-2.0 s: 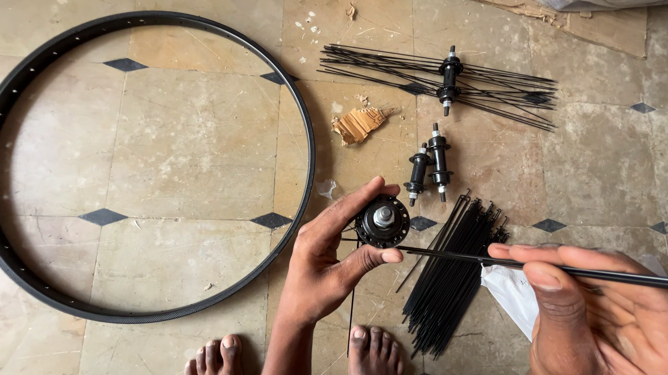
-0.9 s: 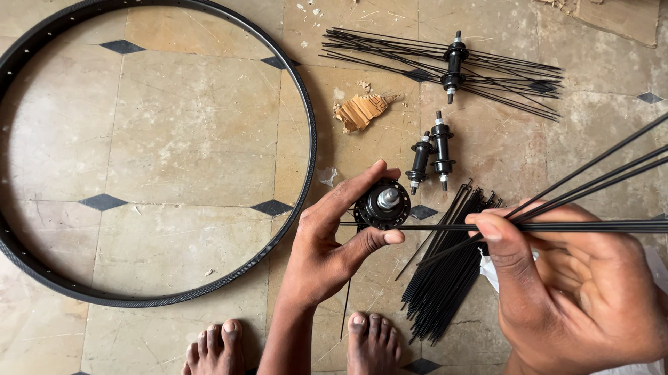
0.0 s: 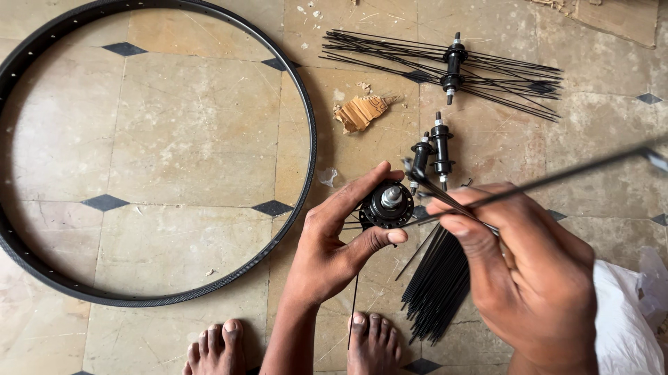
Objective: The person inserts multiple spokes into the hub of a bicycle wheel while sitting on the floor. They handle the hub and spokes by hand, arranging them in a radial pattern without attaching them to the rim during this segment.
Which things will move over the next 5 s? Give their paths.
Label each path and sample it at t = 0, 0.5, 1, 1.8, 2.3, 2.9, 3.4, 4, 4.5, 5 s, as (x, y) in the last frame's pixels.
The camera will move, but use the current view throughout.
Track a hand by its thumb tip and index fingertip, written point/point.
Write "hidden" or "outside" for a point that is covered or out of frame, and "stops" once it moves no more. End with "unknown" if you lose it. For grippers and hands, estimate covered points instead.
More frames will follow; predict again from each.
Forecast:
black bicycle hub: (388, 203) (390, 206) (394, 209) (391, 210) (392, 211) (392, 211) (392, 212) (408, 223) (408, 218) (392, 210)
small bunch of black spokes: (475, 208) (378, 191) (545, 191) (556, 200) (557, 198) (498, 178) (456, 221) (503, 204) (594, 116) (529, 116)
left hand: (406, 241)/(387, 165) (410, 240)/(395, 171) (407, 248)/(394, 170) (406, 249)/(393, 170) (407, 249)/(394, 171) (406, 251)/(393, 173) (405, 252)/(392, 173) (417, 259)/(418, 184) (420, 250)/(412, 171) (404, 239)/(391, 157)
right hand: (454, 214)/(461, 199) (413, 221)/(417, 205) (500, 190)/(520, 187) (511, 192)/(530, 193) (497, 198)/(518, 193) (466, 207)/(471, 194) (412, 229)/(413, 224) (477, 207)/(483, 201) (586, 103)/(610, 79) (467, 133)/(460, 111)

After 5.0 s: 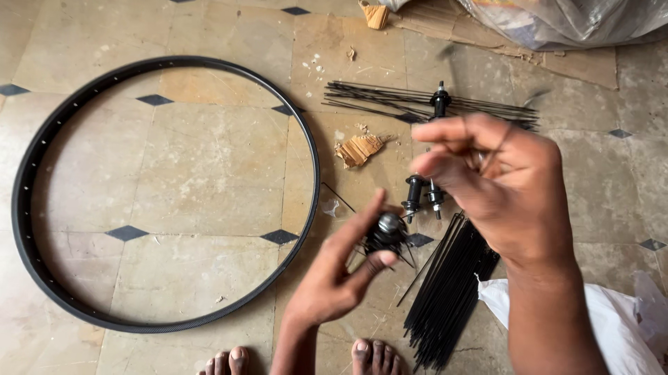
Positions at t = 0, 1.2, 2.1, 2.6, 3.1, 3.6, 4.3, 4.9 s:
black bicycle hub: (385, 232) (354, 241) (365, 245) (364, 246) (366, 241) (370, 240) (383, 222) (375, 230)
small bunch of black spokes: (485, 151) (509, 233) (478, 217) (481, 222) (476, 209) (439, 218) (415, 193) (486, 222)
left hand: (396, 257)/(383, 187) (354, 273)/(353, 216) (369, 274)/(376, 213) (366, 277)/(371, 217) (368, 271)/(372, 209) (368, 270)/(373, 203) (395, 253)/(374, 194) (371, 256)/(370, 193)
right hand: (440, 165)/(433, 149) (499, 229)/(488, 230) (437, 227)/(433, 223) (446, 226)/(442, 218) (441, 217)/(435, 213) (418, 266)/(421, 188) (419, 223)/(416, 204) (464, 225)/(475, 214)

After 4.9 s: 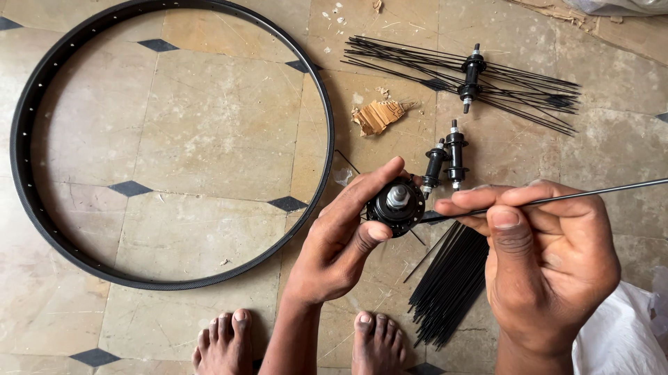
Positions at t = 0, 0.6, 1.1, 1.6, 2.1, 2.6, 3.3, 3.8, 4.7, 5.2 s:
black bicycle hub: (397, 203) (398, 204) (384, 202) (397, 207) (393, 204) (403, 203) (425, 50) (358, 61) (342, 95) (381, 122)
small bunch of black spokes: (532, 203) (524, 188) (447, 222) (534, 166) (532, 125) hidden hidden hidden hidden hidden
single black spoke: (351, 165) (351, 165) (351, 165) (351, 165) (351, 165) (351, 165) (351, 165) (351, 165) (427, 197) hidden
left hand: (390, 231)/(393, 161) (393, 232)/(393, 163) (374, 218)/(376, 156) (389, 224)/(391, 158) (384, 217)/(385, 159) (402, 214)/(407, 150) (428, 101)/(441, 51) (379, 82)/(393, 60) (371, 115)/(405, 89) (430, 145)/(441, 135)
right hand: (505, 205)/(519, 193) (487, 194)/(508, 188) (448, 228)/(460, 196) (486, 191)/(502, 181) (437, 196)/(440, 172) (411, 202)/(414, 177) (563, 62)/(559, 53) (403, 213)/(407, 195) (424, 186)/(422, 191) (495, 137)/(486, 128)

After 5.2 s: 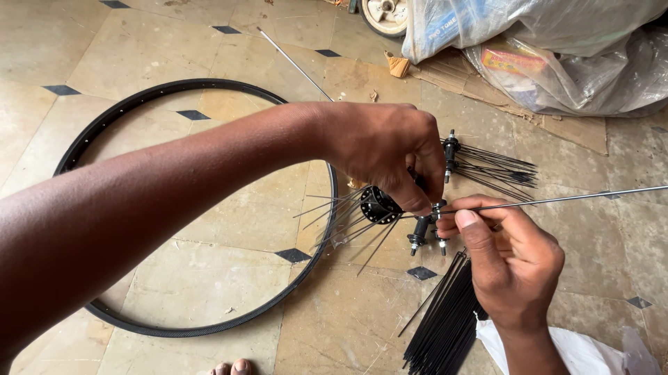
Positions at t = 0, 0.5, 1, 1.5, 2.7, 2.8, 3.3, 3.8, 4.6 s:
black bicycle hub: (386, 198) (386, 197) (391, 200) (401, 155) (368, 193) (363, 200) (354, 197) (339, 199) hidden
single black spoke: (543, 201) (531, 232) hidden hidden hidden hidden hidden hidden hidden
small bunch of black spokes: hidden hidden hidden hidden (519, 223) (507, 213) (456, 203) (432, 185) hidden
left hand: (424, 217)/(430, 209) (428, 238)/(426, 207) (430, 233)/(435, 202) (487, 130)/(469, 148) (462, 118)/(431, 177) (447, 130)/(431, 183) (417, 137)/(418, 186) (399, 139)/(397, 188) (478, 137)/(432, 149)
right hand: (469, 213)/(463, 206) (459, 223)/(456, 210) (425, 232)/(433, 216) (461, 297)/(479, 307) (624, 249)/(591, 223) (603, 245)/(562, 217) (506, 202)/(507, 192) (412, 176)/(422, 183) (419, 266)/(436, 264)

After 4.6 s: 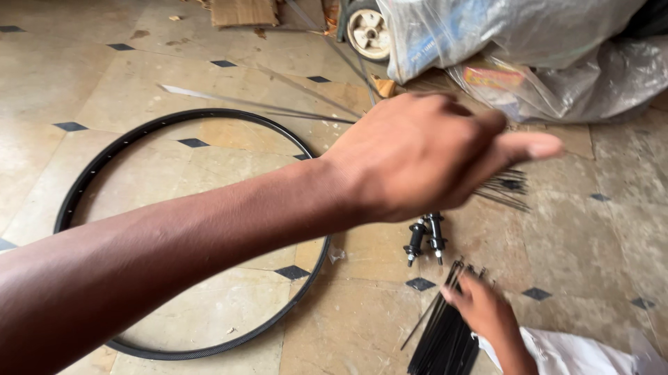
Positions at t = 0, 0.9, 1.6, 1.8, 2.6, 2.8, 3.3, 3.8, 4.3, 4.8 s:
black bicycle hub: hidden (435, 161) hidden hidden (422, 151) (484, 168) (449, 190) (452, 238) (446, 241) (407, 242)
left hand: (524, 164)/(466, 176) (619, 274)/(528, 228) (621, 186)/(499, 195) (648, 148)/(504, 176) (410, 155)/(438, 93) (412, 233)/(447, 125) (408, 264)/(429, 202) (375, 285)/(389, 227) (375, 332)/(389, 274) (385, 307)/(405, 286)
right hand: (442, 293)/(459, 289) (394, 233)/(390, 215) (404, 242)/(391, 234) (375, 237)/(371, 231) (573, 192)/(586, 174) (667, 184)/outside (603, 129)/(613, 109) (427, 308)/(433, 294) outside outside

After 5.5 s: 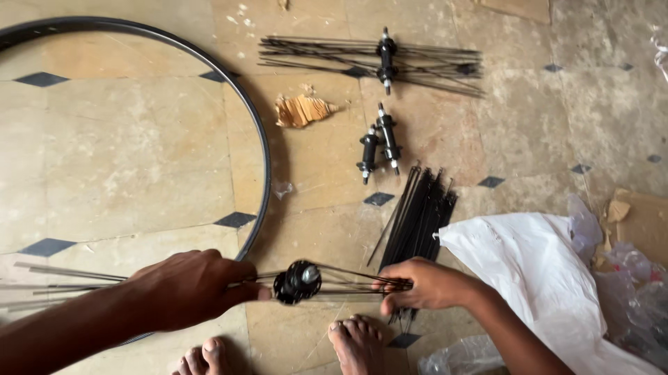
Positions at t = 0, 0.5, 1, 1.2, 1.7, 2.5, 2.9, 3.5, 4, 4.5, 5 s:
black bicycle hub: (299, 281) (314, 278) (307, 201) (309, 197) (308, 183) (311, 186) (318, 186) (336, 198) (345, 205) (349, 214) (353, 215)
bunch of black spokes: hidden hidden hidden hidden (456, 248) (523, 189) (531, 194) (502, 187) (492, 184) (493, 190) (482, 185)
left hand: (267, 294)/(249, 292) (272, 293)/(263, 283) (271, 228)/(252, 230) (274, 223)/(255, 226) (272, 211)/(258, 209) (276, 217)/(259, 217) (283, 215)/(271, 213) (298, 227)/(278, 215) (309, 232)/(282, 228) (314, 241)/(285, 240) (316, 242)/(286, 241)
right hand: (386, 311)/(381, 291) (405, 242)/(442, 261) (419, 246)/(428, 245) (419, 249)/(433, 243) (450, 239)/(446, 240) (489, 184)/(490, 177) (500, 181)/(500, 180) (479, 188)/(481, 184) (472, 177)/(474, 179) (476, 180)/(477, 166) (458, 175)/(459, 186)

